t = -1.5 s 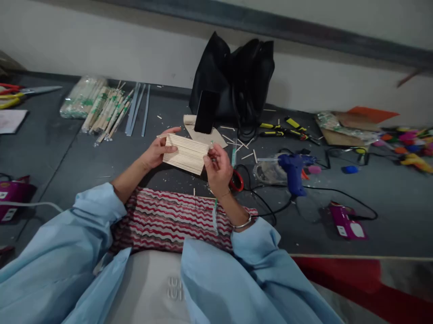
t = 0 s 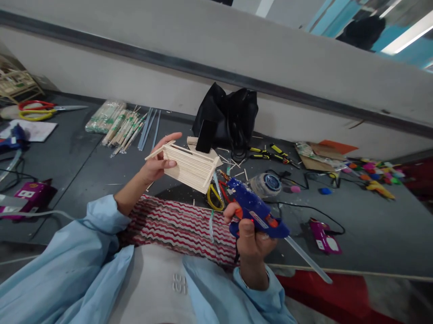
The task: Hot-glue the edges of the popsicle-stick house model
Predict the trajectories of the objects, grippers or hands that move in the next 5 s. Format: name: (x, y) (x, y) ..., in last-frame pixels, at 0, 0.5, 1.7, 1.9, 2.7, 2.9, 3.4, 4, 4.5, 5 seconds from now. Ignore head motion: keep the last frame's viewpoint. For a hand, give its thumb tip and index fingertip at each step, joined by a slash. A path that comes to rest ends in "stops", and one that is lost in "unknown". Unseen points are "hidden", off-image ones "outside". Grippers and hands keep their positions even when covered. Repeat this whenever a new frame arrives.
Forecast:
wooden stick house model: (189, 168) (190, 170) (189, 172) (189, 171) (189, 172) (189, 171) (189, 172) (189, 171) (192, 173) (195, 179)
blue hot glue gun: (254, 210) (252, 206) (250, 202) (252, 203) (252, 203) (252, 204) (251, 204) (253, 205) (258, 204) (252, 199)
left hand: (176, 163)/(179, 135) (175, 164)/(178, 135) (174, 165)/(181, 137) (173, 165)/(180, 135) (174, 165)/(181, 136) (174, 165)/(180, 136) (175, 166)/(182, 137) (174, 165)/(181, 135) (178, 164)/(187, 142) (183, 169)/(194, 150)
right hand: (242, 216)/(235, 205) (243, 213)/(233, 210) (243, 210)/(227, 209) (245, 212)/(229, 208) (245, 213)/(229, 211) (244, 216)/(229, 211) (244, 213)/(228, 207) (245, 215)/(228, 213) (245, 211)/(226, 209) (242, 208)/(224, 206)

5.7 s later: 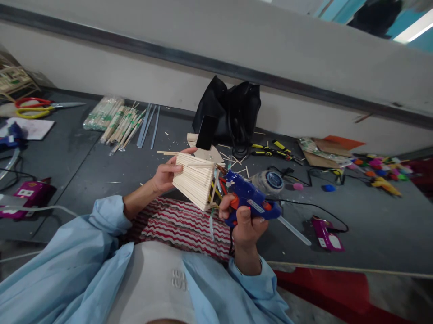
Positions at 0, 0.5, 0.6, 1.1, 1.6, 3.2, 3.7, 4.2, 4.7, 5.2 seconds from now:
wooden stick house model: (196, 178) (196, 178) (195, 178) (195, 178) (195, 178) (195, 179) (195, 178) (193, 157) (196, 162) (196, 164)
blue hot glue gun: (250, 197) (248, 197) (248, 197) (247, 197) (247, 197) (246, 198) (246, 196) (246, 205) (233, 189) (233, 188)
left hand: (182, 168)/(195, 150) (182, 168)/(195, 150) (182, 168)/(196, 151) (182, 169)/(196, 151) (182, 169)/(196, 151) (182, 169)/(196, 152) (182, 169)/(195, 150) (182, 153)/(175, 130) (188, 160)/(177, 134) (189, 162)/(178, 136)
right hand: (242, 205)/(223, 206) (241, 205)/(220, 205) (241, 205)/(221, 205) (240, 204)/(219, 205) (240, 206)/(221, 205) (241, 206)/(221, 206) (241, 204)/(223, 207) (231, 211)/(230, 197) (218, 193)/(230, 180) (218, 188)/(235, 177)

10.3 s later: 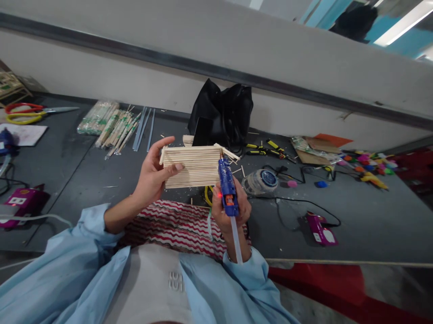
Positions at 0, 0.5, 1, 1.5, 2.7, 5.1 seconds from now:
left hand: (185, 164)/(173, 139) (184, 164)/(173, 139) (183, 162)/(172, 139) (183, 163)/(172, 139) (184, 162)/(173, 138) (181, 160)/(182, 146)

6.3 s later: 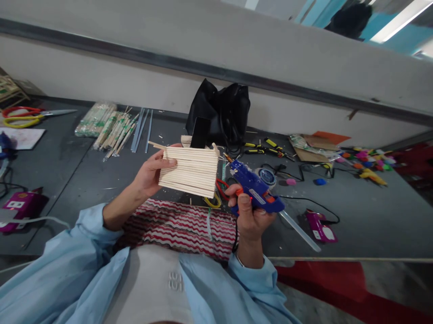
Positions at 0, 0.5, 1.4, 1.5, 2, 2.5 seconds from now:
blue hot glue gun: (254, 188) (244, 189) (245, 189) (246, 191) (256, 188) (261, 184)
left hand: (178, 159)/(182, 148) (178, 162)/(179, 145) (178, 163)/(177, 142) (178, 163)/(177, 142) (178, 166)/(177, 140) (178, 169)/(177, 140)
right hand: (241, 191)/(233, 193) (227, 195)/(237, 182) (227, 193)/(235, 183) (228, 195)/(236, 184) (247, 194)/(236, 193) (262, 190)/(246, 193)

